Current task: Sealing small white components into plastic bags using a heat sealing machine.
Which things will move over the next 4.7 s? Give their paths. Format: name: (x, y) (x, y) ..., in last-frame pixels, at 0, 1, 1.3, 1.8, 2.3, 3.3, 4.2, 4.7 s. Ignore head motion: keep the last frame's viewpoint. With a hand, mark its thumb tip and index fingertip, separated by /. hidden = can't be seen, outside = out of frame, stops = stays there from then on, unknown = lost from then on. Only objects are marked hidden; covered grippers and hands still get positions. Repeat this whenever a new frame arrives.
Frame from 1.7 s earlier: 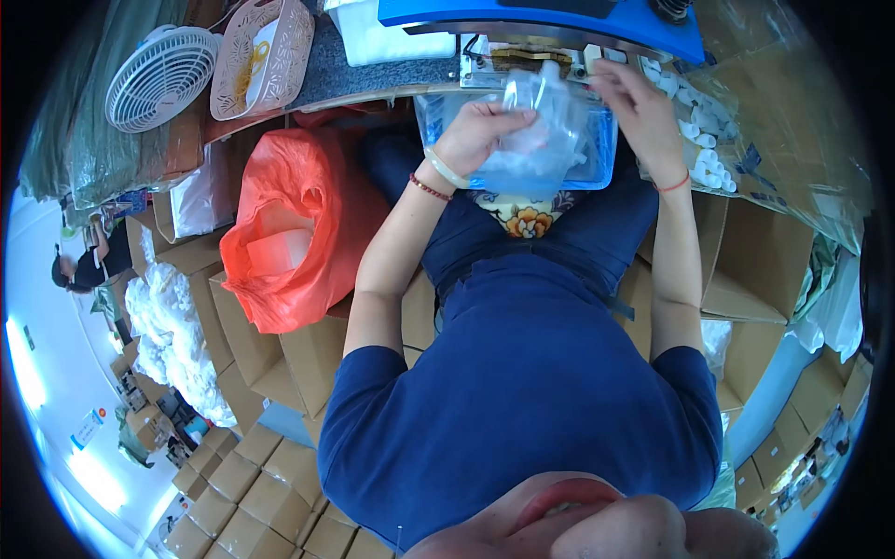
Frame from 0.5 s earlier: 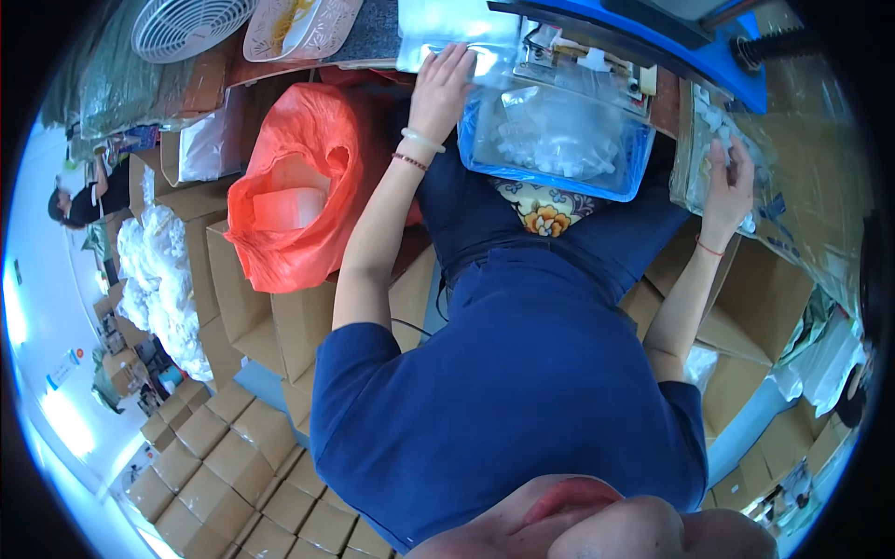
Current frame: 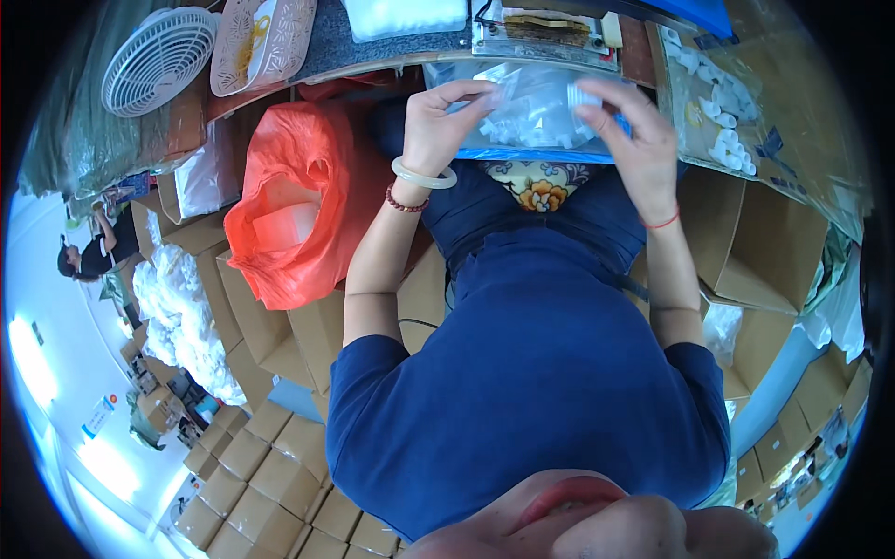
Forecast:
clear plastic pouch: (523, 101) (550, 78) (544, 69) hidden hidden hidden hidden hidden
clear plastic pouch: hidden hidden (415, 27) (459, 58) (543, 109) (545, 70) hidden hidden
clear plastic pouch: hidden hidden hidden hidden hidden (389, 9) (405, 52) (485, 85)
white plastic spout: hidden hidden hidden (701, 94) (576, 91) hidden hidden hidden
left hand: (496, 101)/(492, 88) (515, 60)/(520, 56) (453, 48)/(433, 16) (456, 79)/(454, 64) (535, 111)/(538, 101) (451, 37)/(426, 8) (416, 60)/(424, 47) (483, 101)/(481, 91)
right hand: (584, 115)/(585, 90) (688, 88)/(691, 76) (696, 75)/(700, 60) (690, 96)/(698, 83) (589, 96)/(586, 75) (692, 90)/(697, 72) (564, 124)/(566, 105) (516, 98)/(521, 91)

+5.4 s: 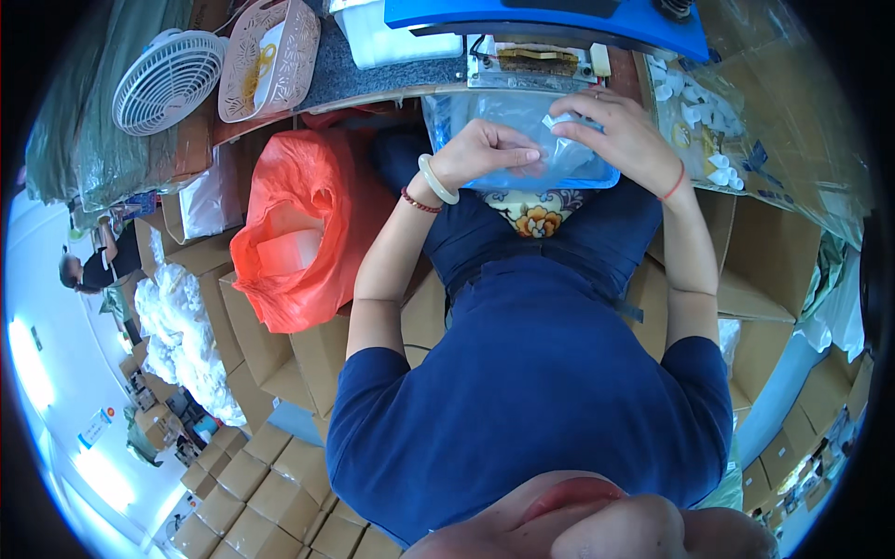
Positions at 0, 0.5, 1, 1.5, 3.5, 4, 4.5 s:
clear plastic pouch: (540, 151) (530, 104) hidden hidden hidden hidden hidden
clear plastic pouch: hidden hidden (396, 32) (443, 89) hidden hidden hidden
clear plastic pouch: hidden hidden hidden hidden (409, 86) (526, 127) (547, 100)
white plastic spout: hidden hidden (679, 100) (622, 119) hidden hidden hidden
white plastic spout: hidden hidden hidden hidden (620, 110) (552, 106) (542, 49)
left hand: (532, 153)/(539, 149) (526, 90)/(536, 87) (438, 44)/(407, 17) (445, 104)/(442, 91) (429, 85)/(429, 76) (503, 127)/(502, 113) (530, 84)/(542, 88)
right hand: (565, 127)/(564, 107) (665, 96)/(668, 76) (673, 107)/(677, 92) (626, 130)/(630, 109) (630, 118)/(625, 100) (557, 118)/(558, 91) (677, 120)/(683, 109)

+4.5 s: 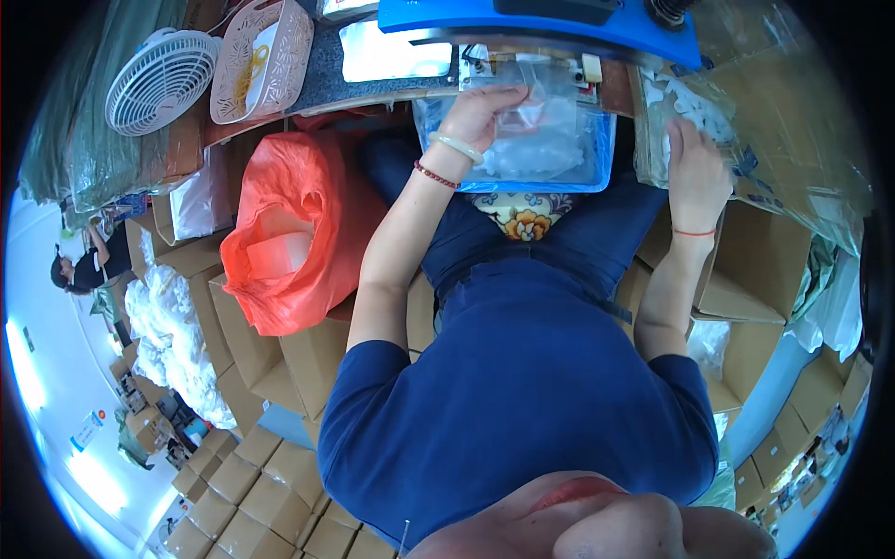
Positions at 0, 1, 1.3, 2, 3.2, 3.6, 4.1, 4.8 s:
clear plastic pouch: hidden (485, 123) (524, 164) (528, 133) hidden hidden hidden hidden
clear plastic pouch: hidden hidden hidden hidden (393, 20) (406, 62) (477, 105) (529, 130)
white plastic spout: (533, 56) (522, 73) hidden hidden hidden hidden hidden hidden
white plastic spout: hidden (539, 110) (550, 113) (537, 64) hidden hidden hidden hidden
white plastic spout: hidden hidden hidden hidden (668, 101) (682, 112) (563, 134) (531, 64)
left hand: (521, 91)/(532, 94) (487, 131)/(485, 115) (520, 146)/(528, 149) (515, 101)/(527, 99) (370, 27)/(342, 31) (441, 80)/(426, 57) (461, 116)/(457, 101) (518, 111)/(529, 112)
right hand: (667, 126)/(673, 115) (547, 125)/(548, 103) (554, 120)/(552, 102) (593, 88)/(593, 69) (658, 104)/(665, 91) (669, 111)/(680, 98) (563, 146)/(565, 124) (611, 93)/(614, 72)

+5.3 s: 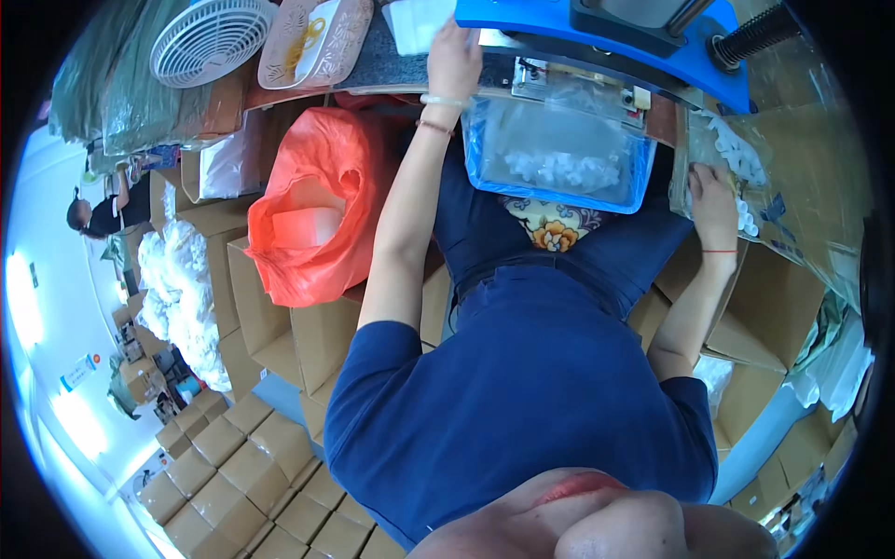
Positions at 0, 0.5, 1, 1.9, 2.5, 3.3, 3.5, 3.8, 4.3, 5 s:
clear plastic pouch: (427, 25) (459, 79) (565, 152) (581, 118) hidden hidden hidden hidden hidden hidden
clear plastic pouch: hidden hidden hidden (425, 29) (460, 81) (581, 140) (587, 122) (580, 109) (580, 109) hidden
clear plastic pouch: hidden hidden hidden hidden hidden hidden hidden (419, 32) (524, 108) (579, 123)
white plastic spout: hidden (720, 172) (590, 130) hidden hidden hidden hidden hidden hidden hidden
white plastic spout: hidden hidden hidden hidden (696, 147) (589, 81) (589, 80) (588, 79) (587, 78) hidden
white plastic spout: hidden hidden hidden hidden hidden hidden hidden hidden (608, 157) (583, 73)
left hand: (494, 38)/(479, 15) (480, 89)/(484, 79) (557, 141)/(559, 130) (479, 66)/(464, 38) (469, 96)/(473, 86) (568, 130)/(576, 135) (572, 111)/(583, 116) (473, 50)/(448, 23) (508, 121)/(507, 108) (566, 115)/(577, 117)
right hand: (694, 175)/(695, 170) (717, 172)/(717, 158) (599, 140)/(605, 115) (698, 131)/(697, 108) (689, 155)/(700, 136) (651, 114)/(656, 96) (713, 147)/(721, 135) (700, 140)/(703, 124) (606, 169)/(609, 148) (698, 141)/(708, 128)

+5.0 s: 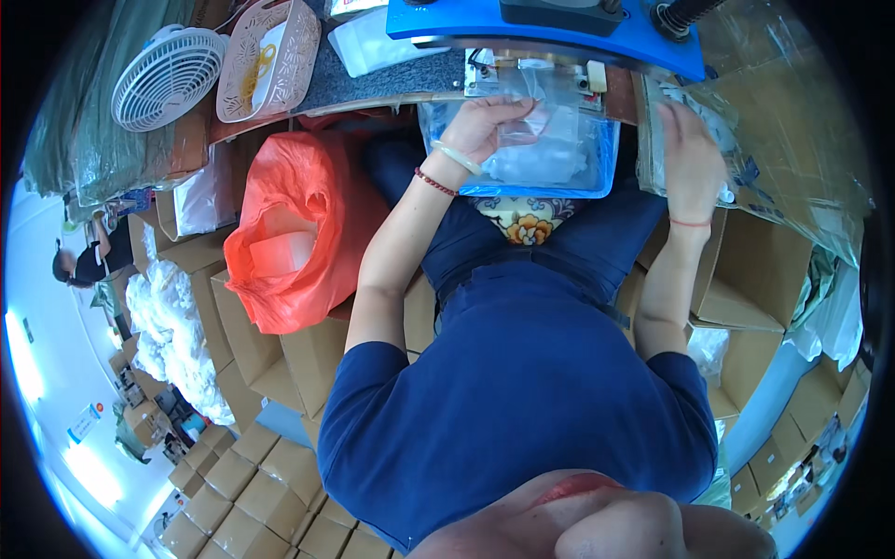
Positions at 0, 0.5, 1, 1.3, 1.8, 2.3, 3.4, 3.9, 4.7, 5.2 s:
clear plastic pouch: hidden (408, 53) (418, 86) (510, 123) (539, 150) (548, 114) hidden hidden hidden hidden
clear plastic pouch: hidden hidden hidden hidden hidden (390, 41) (535, 156) (538, 111) hidden hidden
clear plastic pouch: hidden hidden hidden hidden hidden hidden (400, 53) (400, 53) (499, 121) (534, 159)
white plastic spout: hidden hidden (676, 129) (577, 132) (568, 101) hidden hidden hidden hidden hidden
white plastic spout: hidden hidden hidden hidden hidden hidden hidden hidden (570, 138) (559, 113)
left hand: (523, 109)/(535, 109) (461, 96)/(434, 56) (427, 97)/(429, 88) (499, 133)/(496, 121) (533, 152)/(542, 152) (474, 66)/(472, 70) (531, 154)/(539, 155) (489, 89)/(484, 82) (474, 123)/(472, 109) (523, 158)/(530, 157)
right hand: (661, 116)/(670, 102) (668, 118)/(680, 108) (673, 135)/(676, 119) (579, 141)/(584, 117) (571, 108)/(572, 85) (666, 113)/(665, 92) (561, 123)/(563, 99) (667, 118)/(670, 104) (576, 151)/(576, 133) (555, 124)/(555, 106)

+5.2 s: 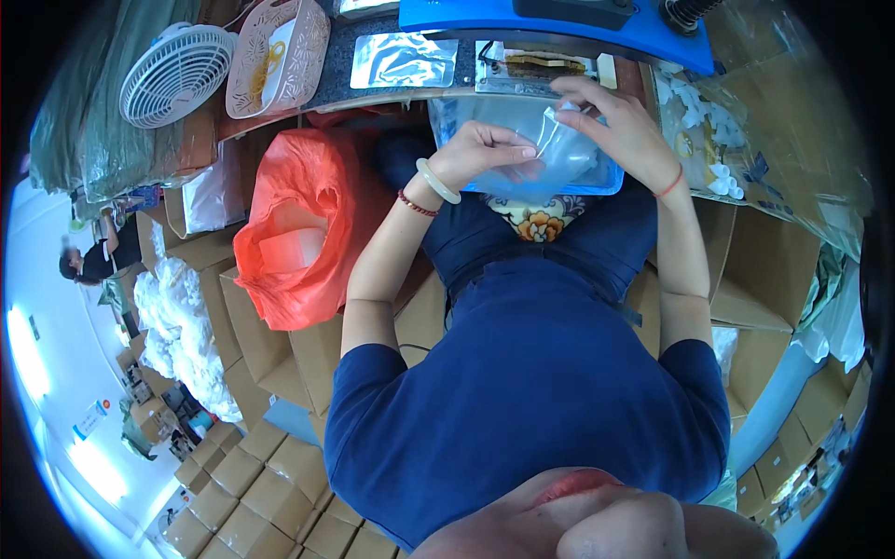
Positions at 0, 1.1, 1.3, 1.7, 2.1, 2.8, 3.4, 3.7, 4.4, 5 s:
large clear plastic liner bag: (526, 147) (526, 147) (526, 147) (526, 147) (526, 147) (529, 144) (534, 142) (527, 149) (539, 184) (545, 190)
clear plastic pouch: (404, 61) (462, 97) (502, 114) (548, 137) (545, 115) (540, 86) hidden hidden hidden hidden
white plastic spout: (566, 108) (545, 75) (540, 67) hidden hidden hidden hidden hidden hidden hidden
white plastic spout: hidden (553, 136) (546, 104) (559, 78) hidden hidden hidden hidden hidden hidden
left hand: (531, 153)/(539, 152) (449, 112)/(444, 103) (483, 129)/(482, 116) (531, 129)/(542, 128) (532, 98)/(543, 99) (445, 109)/(432, 111) (458, 98)/(444, 92) (428, 138)/(413, 134) (353, 196)/(350, 186) (404, 221)/(408, 229)
right hand: (563, 118)/(562, 101) (562, 149)/(560, 125) (555, 121)/(553, 91) (583, 99)/(585, 78) (637, 139)/(638, 126) (613, 107)/(626, 105) (612, 102)/(617, 99) (617, 154)/(628, 147) (697, 233)/(697, 215) (675, 230)/(670, 216)

